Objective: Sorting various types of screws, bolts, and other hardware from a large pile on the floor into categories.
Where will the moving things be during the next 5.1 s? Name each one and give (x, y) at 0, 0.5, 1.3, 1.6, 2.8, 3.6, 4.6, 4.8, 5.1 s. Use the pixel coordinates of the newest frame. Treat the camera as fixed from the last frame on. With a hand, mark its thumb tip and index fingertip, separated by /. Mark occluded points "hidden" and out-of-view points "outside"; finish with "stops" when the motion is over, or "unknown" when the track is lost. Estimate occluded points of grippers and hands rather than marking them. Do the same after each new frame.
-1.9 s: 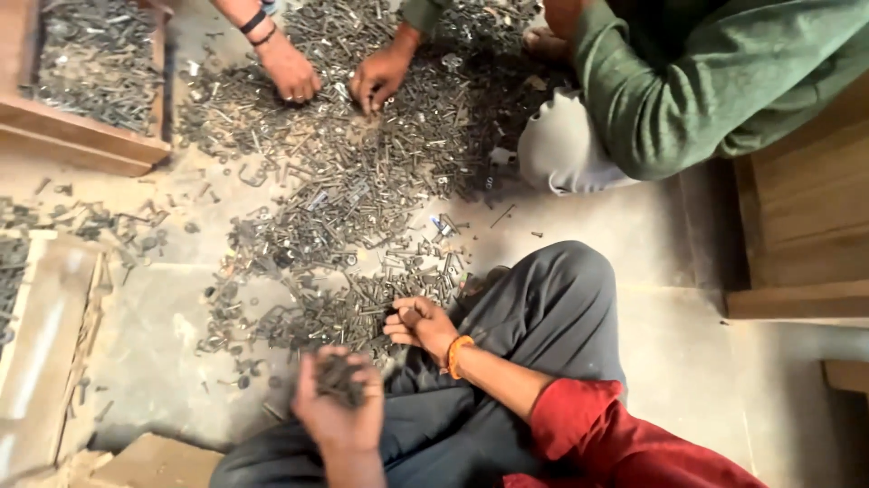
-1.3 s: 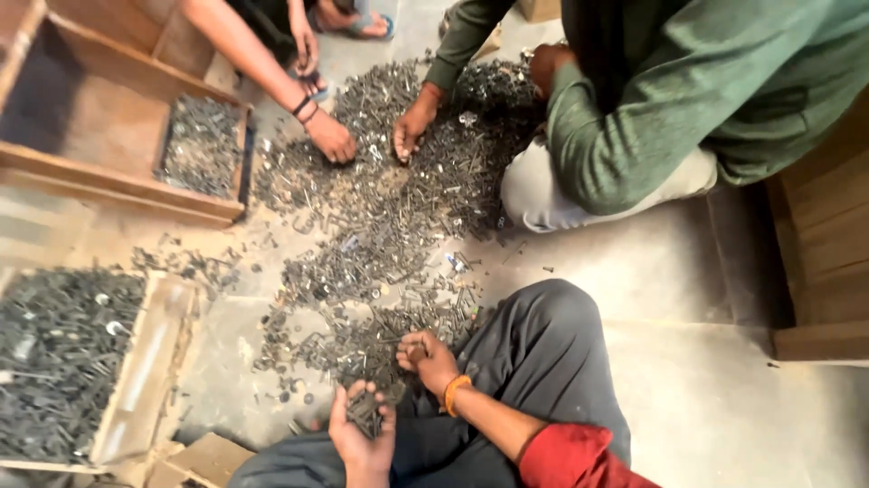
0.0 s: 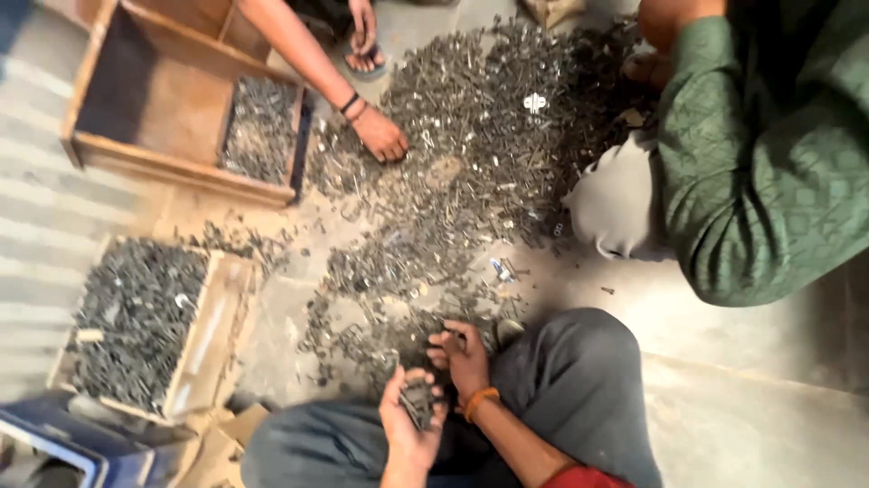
bunch of long dark screws: (418, 404) (380, 430) (373, 433) (378, 439) (315, 412) (277, 315) (244, 349) stops
left hand: (396, 368)/(415, 372) (359, 403)/(375, 405) (353, 409)/(370, 412) (355, 411)/(372, 416) (295, 385)/(309, 387) (254, 304)/(267, 301) (224, 348)/(230, 342) stops
right hand: (447, 334)/(447, 325) (427, 332)/(429, 316) (408, 344)/(413, 324) (406, 346)/(408, 327) (405, 330)/(409, 314) (397, 248)/(379, 263) (362, 294)/(360, 296) (331, 307)/(319, 298) (351, 324)/(335, 317)

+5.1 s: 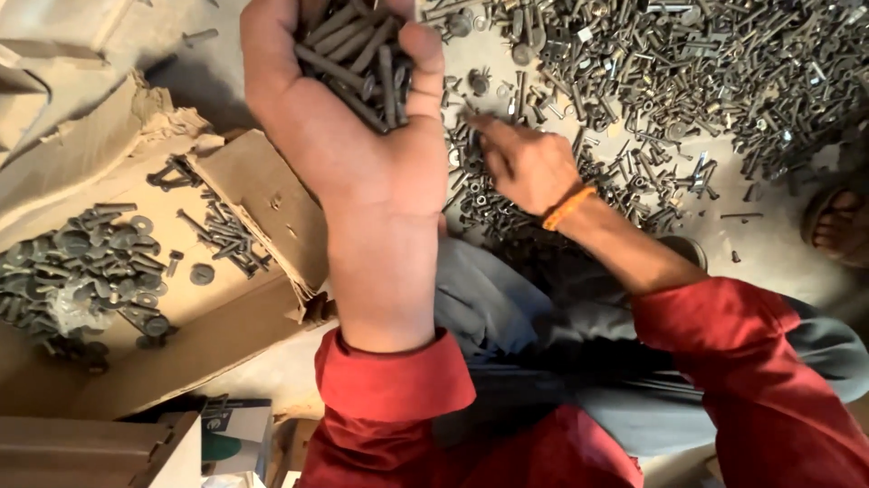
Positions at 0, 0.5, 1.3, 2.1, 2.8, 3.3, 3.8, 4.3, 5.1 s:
bunch of long dark screws: (353, 61) (364, 65) (369, 70) (389, 62) (384, 57) (409, 58) (573, 93) (657, 193) (656, 199)
small bunch of short screws: hidden hidden hidden hidden hidden hidden (665, 281) (698, 289) (760, 252)
left hand: outside outside/(324, 6) outside/(332, 3) outside outside outside (550, 3)/(599, 26) (662, 129)/(689, 155) (669, 148)/(679, 170)
right hand: (488, 140)/(470, 102) (471, 87)/(480, 64) (477, 117)/(463, 89) (503, 76)/(504, 63) unknown

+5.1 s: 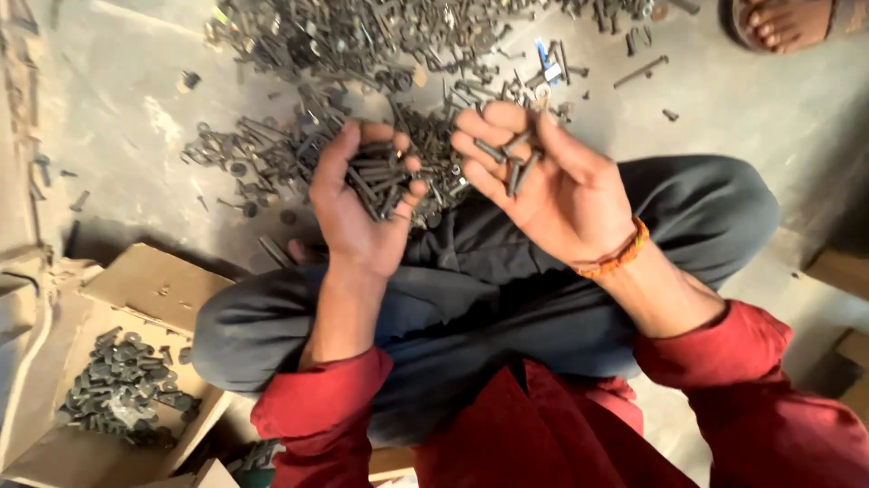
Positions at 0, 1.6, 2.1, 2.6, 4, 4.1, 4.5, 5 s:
bunch of long dark screws: (379, 176) hidden hidden hidden (324, 240) (258, 241) (87, 225) (55, 214)
small bunch of short screws: (509, 159) hidden hidden hidden (507, 188) (503, 186) (504, 188) hidden
left hand: (346, 132)/(380, 137) (310, 186)/(330, 191) outside unknown
right hand: (552, 117)/(493, 114) (416, 214)/(376, 164) unknown

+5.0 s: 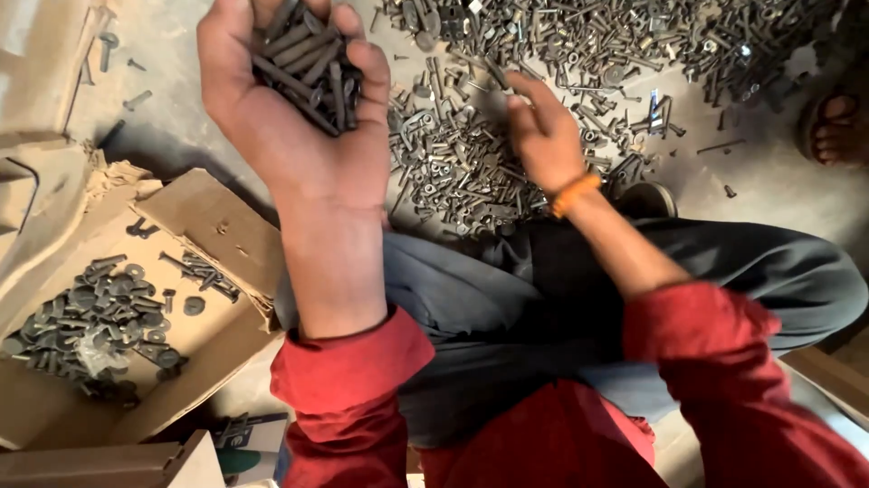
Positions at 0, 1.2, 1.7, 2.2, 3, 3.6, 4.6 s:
bunch of long dark screws: (306, 65) (325, 69) (334, 67) (339, 66) (342, 70) (343, 72) (371, 66)
left hand: outside outside/(304, 2) outside outside outside/(322, 4) outside/(322, 10) (315, 0)/(357, 8)
right hand: (520, 102)/(508, 89) (487, 139)/(479, 113) (502, 132)/(492, 92) (509, 131)/(489, 94) (508, 117)/(494, 81) (508, 93)/(499, 69) (533, 63)/(538, 60)

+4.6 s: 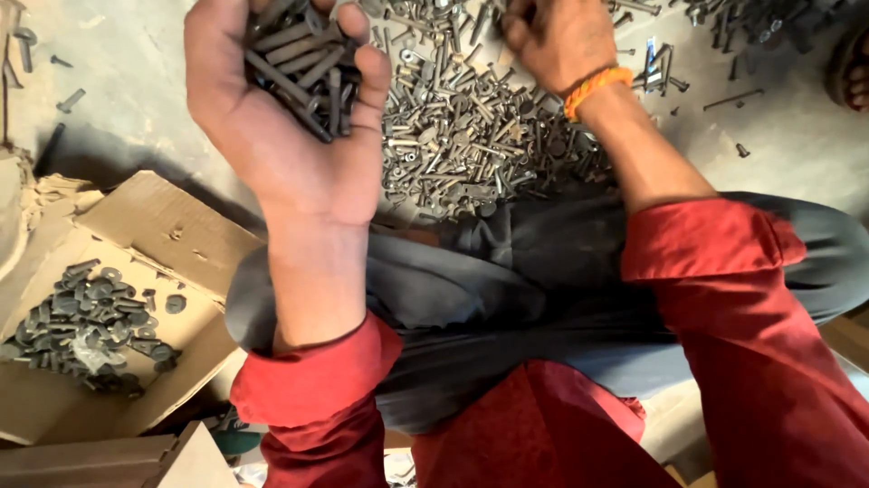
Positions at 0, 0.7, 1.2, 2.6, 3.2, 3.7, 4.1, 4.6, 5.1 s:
bunch of long dark screws: (301, 65) (323, 69) (424, 99) (348, 97) (370, 82) (392, 78) (388, 76) (261, 108) (229, 121)
left hand: outside outside (370, 25)/(428, 30) (275, 45)/(314, 35) (296, 27)/(349, 23) (337, 19)/(391, 22) (337, 3)/(385, 10) (178, 56)/(240, 58) (140, 61)/(188, 78)
right hand: (516, 25)/(522, 20) (526, 40)/(527, 38) (543, 29)/(564, 55) (518, 70)/(522, 61) (492, 87)/(496, 68) (483, 60)/(491, 64) (524, 41)/(525, 23) (489, 72)/(472, 39) (480, 77)/(462, 61)

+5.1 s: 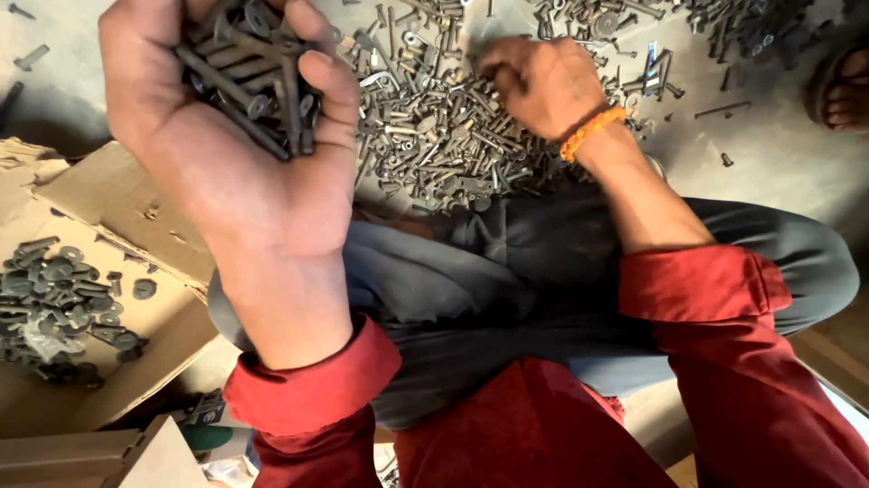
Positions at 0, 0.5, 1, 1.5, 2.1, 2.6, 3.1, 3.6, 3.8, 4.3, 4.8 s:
bunch of long dark screws: (251, 79) (217, 83) (286, 51) (355, 47) (433, 46) (372, 53) (372, 55) (380, 51) (383, 40) (436, 48) (305, 75)
single long dark screw: hidden hidden hidden hidden hidden hidden hidden outside outside (503, 54) hidden
left hand: outside/(210, 19) (104, 2)/(177, 30) outside outside outside outside outside outside outside outside outside
right hand: (504, 68)/(487, 48) (485, 70)/(457, 50) outside outside outside outside (509, 6)/outside (515, 3)/(501, 0) outside (561, 19)/(542, 13) outside

